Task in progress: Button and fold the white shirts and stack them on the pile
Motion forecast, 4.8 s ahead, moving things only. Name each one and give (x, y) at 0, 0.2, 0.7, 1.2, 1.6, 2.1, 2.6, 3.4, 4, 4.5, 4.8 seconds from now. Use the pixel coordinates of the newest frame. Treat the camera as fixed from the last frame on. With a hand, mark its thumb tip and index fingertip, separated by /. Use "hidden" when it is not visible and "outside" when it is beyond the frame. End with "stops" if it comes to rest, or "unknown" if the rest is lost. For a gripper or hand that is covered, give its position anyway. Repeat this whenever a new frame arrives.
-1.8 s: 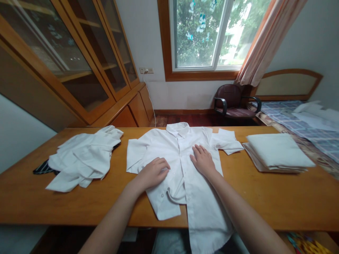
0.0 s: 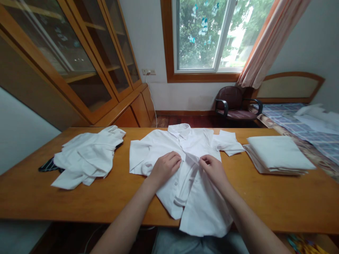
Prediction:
left hand: (180, 161)/(182, 163) (184, 156)/(186, 157) (186, 165)/(188, 165) stops
right hand: (200, 161)/(199, 163) (201, 155)/(199, 157) (193, 164)/(192, 161) (191, 166)/(191, 164) (195, 164)/(195, 161) (190, 166)/(190, 164) (190, 166)/(189, 164) (191, 165)/(190, 164) (189, 166)/(188, 166) stops

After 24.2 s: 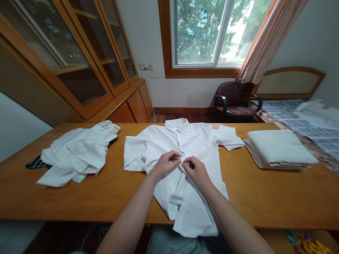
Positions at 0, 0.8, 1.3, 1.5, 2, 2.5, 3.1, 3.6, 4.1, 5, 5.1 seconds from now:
white short-sleeved button-up shirt: (183, 168) (184, 167) (183, 162) (183, 157) (183, 151) (183, 152) (183, 152) (183, 150) (183, 155) stops
left hand: (180, 161)/(181, 158) (178, 159)/(180, 158) (173, 157)/(174, 156) (172, 158)/(173, 153) (172, 154)/(174, 148) (170, 155)/(170, 156) (157, 173)/(163, 171) (161, 163)/(165, 158) (166, 170)/(168, 167) (164, 183)/(170, 180) (164, 183)/(170, 182)
right hand: (183, 164)/(184, 164) (194, 158)/(190, 156) (193, 159)/(190, 152) (192, 155)/(190, 148) (194, 149)/(191, 145) (187, 179)/(186, 174) (191, 179)/(194, 181) (202, 169)/(201, 164) (200, 166)/(199, 167) (199, 194)/(198, 193) (198, 192)/(198, 193)

